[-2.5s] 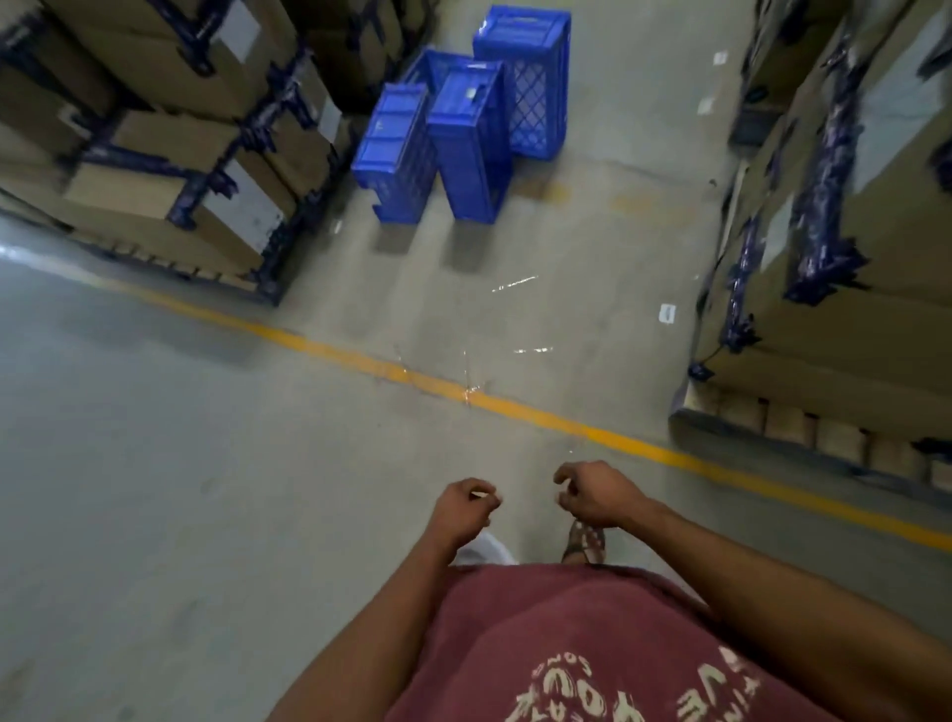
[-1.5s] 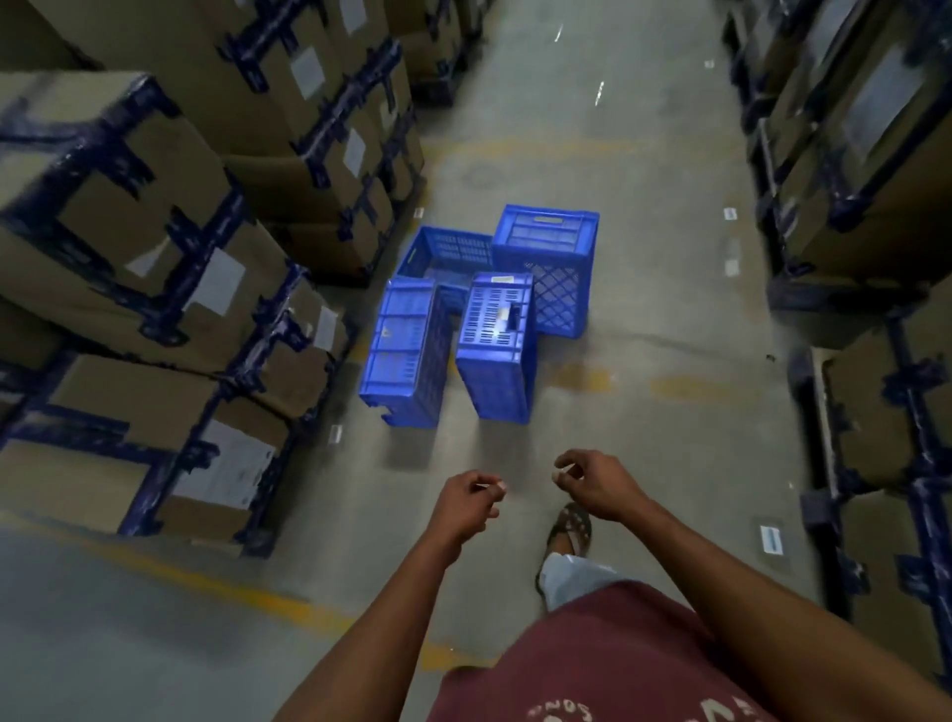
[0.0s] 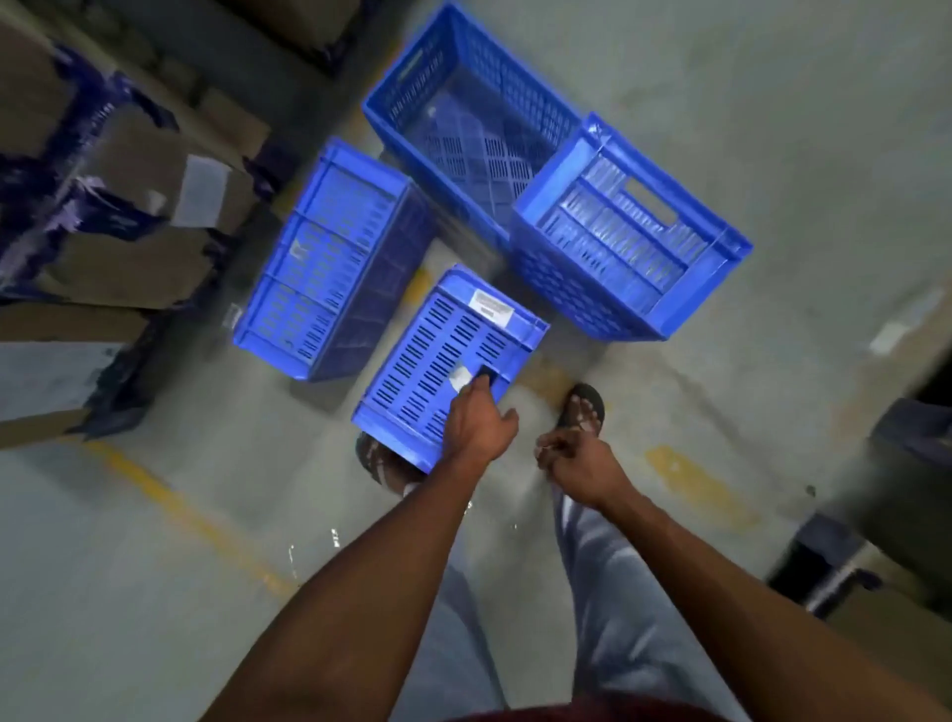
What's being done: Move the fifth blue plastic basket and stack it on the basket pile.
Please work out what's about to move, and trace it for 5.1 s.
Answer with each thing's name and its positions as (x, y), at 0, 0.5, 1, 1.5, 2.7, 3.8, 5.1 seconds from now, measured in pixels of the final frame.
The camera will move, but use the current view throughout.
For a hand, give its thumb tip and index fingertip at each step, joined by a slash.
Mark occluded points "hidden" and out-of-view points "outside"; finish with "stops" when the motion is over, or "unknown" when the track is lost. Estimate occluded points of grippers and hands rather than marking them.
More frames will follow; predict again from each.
blue plastic basket with solid bottom: (451, 369) (421, 372) (396, 466) (404, 467) (338, 636) outside outside
left hand: (514, 411)/(486, 382) (455, 389)/(442, 393) (306, 521)/(305, 525) (330, 534)/(301, 552) outside outside outside
right hand: (551, 460)/(541, 460) (494, 431)/(495, 432) (434, 486)/(435, 482) (425, 448)/(442, 415) (195, 668)/(153, 592) outside outside

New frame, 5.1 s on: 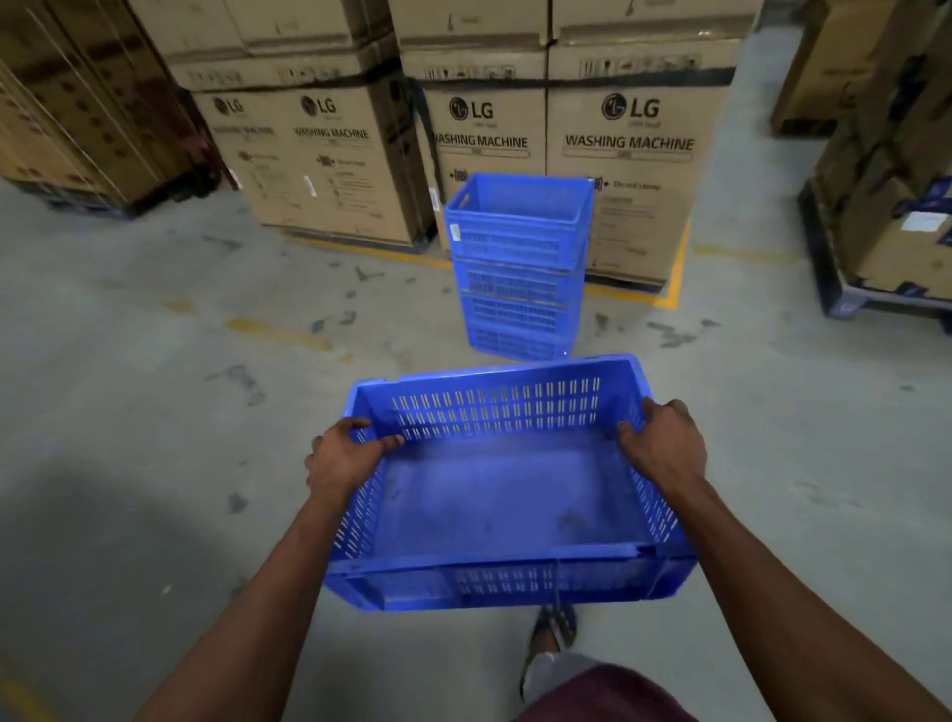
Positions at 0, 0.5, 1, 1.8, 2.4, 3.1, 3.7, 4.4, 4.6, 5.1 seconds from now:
blue plastic basket with solid bottom: (506, 484) (475, 302) (461, 195) (504, 146) (488, 142) (485, 143) (502, 147) (500, 141) (498, 148) (480, 141)
left hand: (398, 435)/(366, 429) (396, 262)/(372, 271) (403, 165)/(388, 168) (462, 122)/(453, 126) (434, 140)/(438, 129) (427, 154)/(421, 143) (448, 165)/(437, 161) (452, 161)/(443, 155) (442, 164)/(435, 160) (423, 146)/(420, 148)
right hand: (626, 426)/(643, 423) (553, 260)/(567, 262) (525, 160)/(534, 162) (555, 129)/(566, 130) (539, 155)/(558, 141) (545, 144)/(555, 131) (567, 143)/(576, 134) (562, 137)/(573, 128) (561, 146)/(574, 135) (530, 146)/(545, 140)

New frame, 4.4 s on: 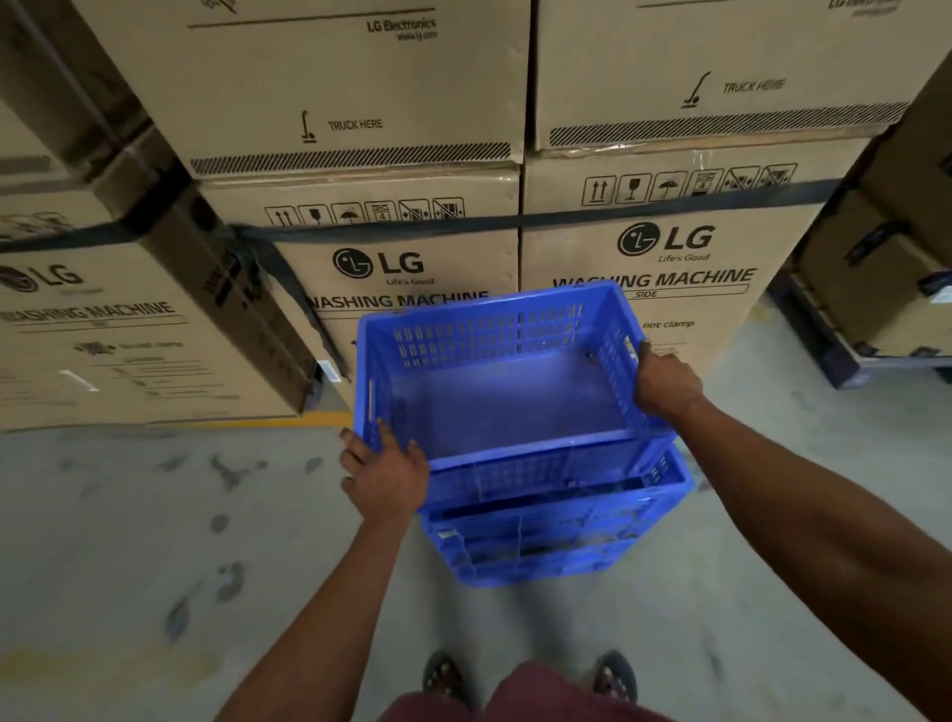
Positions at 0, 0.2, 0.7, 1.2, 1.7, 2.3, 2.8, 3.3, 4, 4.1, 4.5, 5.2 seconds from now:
blue plastic basket with solid bottom: (509, 396) (509, 417) (459, 399) (533, 416) (568, 399) (535, 393) (512, 394) (514, 405) (531, 413) (542, 414) (547, 416) (528, 410)
left hand: (415, 459)/(383, 436) (397, 479)/(372, 458) (331, 427)/(318, 413) (431, 490)/(417, 472) (454, 421)/(434, 398) (418, 436)/(403, 415) (389, 438)/(391, 420) (418, 478)/(411, 456) (430, 459)/(416, 441) (445, 472)/(430, 452) (453, 462)/(440, 441) (439, 465)/(432, 455)
right hand: (644, 381)/(649, 348) (649, 403)/(657, 365) (587, 414)/(604, 384) (682, 414)/(686, 374) (715, 380)/(723, 362) (671, 408)/(694, 370) (656, 412)/(666, 392) (668, 403)/(674, 375) (678, 439)/(693, 403) (692, 421)/(699, 392) (706, 447)/(716, 387) (661, 415)/(668, 395)

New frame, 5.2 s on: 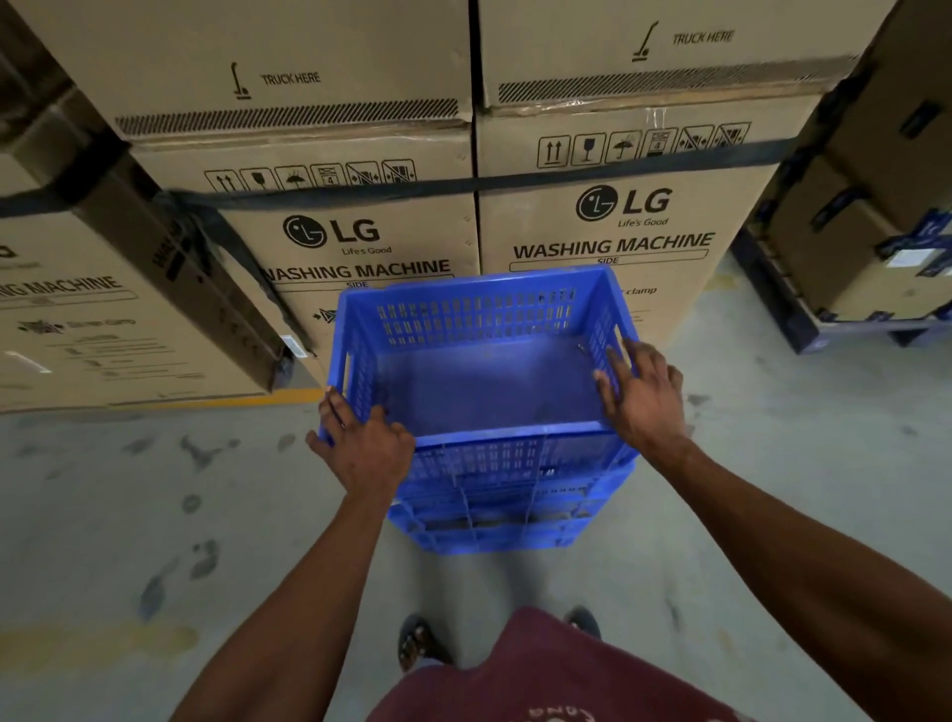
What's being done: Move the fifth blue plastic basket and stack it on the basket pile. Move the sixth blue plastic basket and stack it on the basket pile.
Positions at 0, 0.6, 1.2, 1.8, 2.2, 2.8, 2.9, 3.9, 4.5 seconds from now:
left hand: (389, 432)/(384, 423) (455, 428)/(433, 421) (443, 431)/(419, 424) (441, 432)/(414, 422) (432, 448)/(420, 421) outside outside outside unknown
right hand: (608, 376)/(616, 357) (605, 370)/(613, 377) (574, 403)/(597, 409) (590, 404)/(600, 419) (563, 447)/(586, 429) outside outside outside unknown

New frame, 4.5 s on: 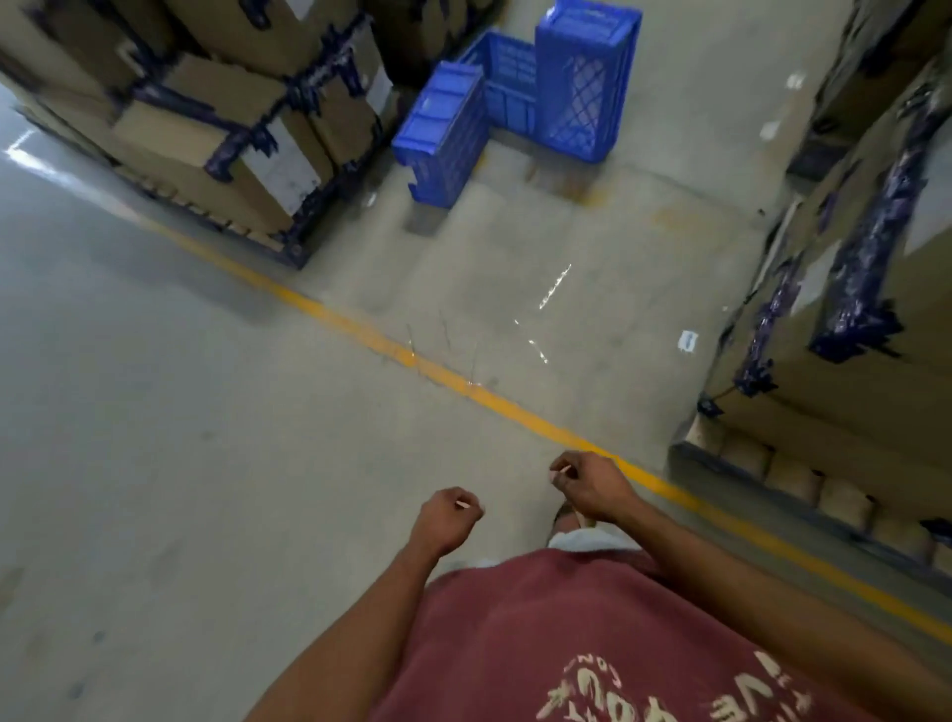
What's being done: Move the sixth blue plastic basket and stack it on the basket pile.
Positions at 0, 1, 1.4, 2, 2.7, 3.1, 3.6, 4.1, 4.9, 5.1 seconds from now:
blue plastic basket with lattice bottom: (585, 80) (585, 80) (585, 80) (585, 80) (577, 99) (551, 147) (542, 223) (542, 219) (549, 168) (550, 136)
left hand: (482, 512)/(480, 515) (472, 67)/(474, 68) outside outside outside (550, 62)/(535, 71) (532, 151)/(520, 167) (521, 190)/(501, 207) (539, 117)/(536, 146) (565, 67)/(571, 99)
right hand: (554, 482)/(552, 481) (528, 59)/(527, 65) outside outside outside/(589, 8) (567, 60)/(560, 69) (560, 125)/(562, 120) (556, 135)/(561, 120) (547, 46)/(550, 49) outside

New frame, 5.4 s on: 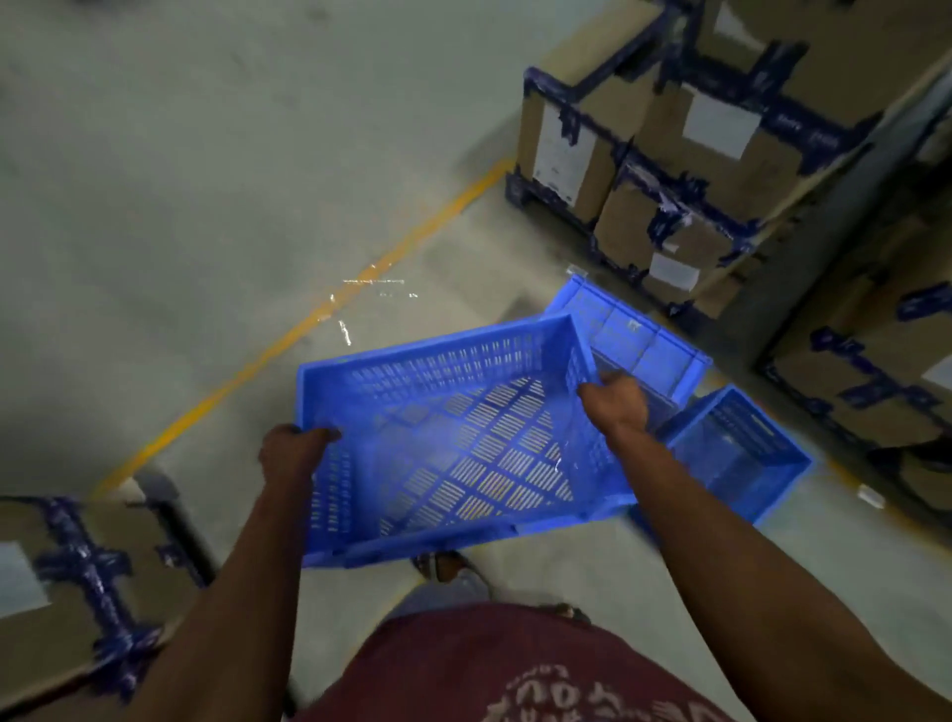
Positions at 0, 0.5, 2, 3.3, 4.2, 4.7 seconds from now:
blue plastic basket with lattice bottom: (458, 442) (338, 375) outside outside outside outside
left hand: (345, 433)/(318, 450) (174, 377)/(137, 386) outside outside outside outside
right hand: (580, 387)/(591, 395) (400, 279)/(425, 268) outside outside outside outside

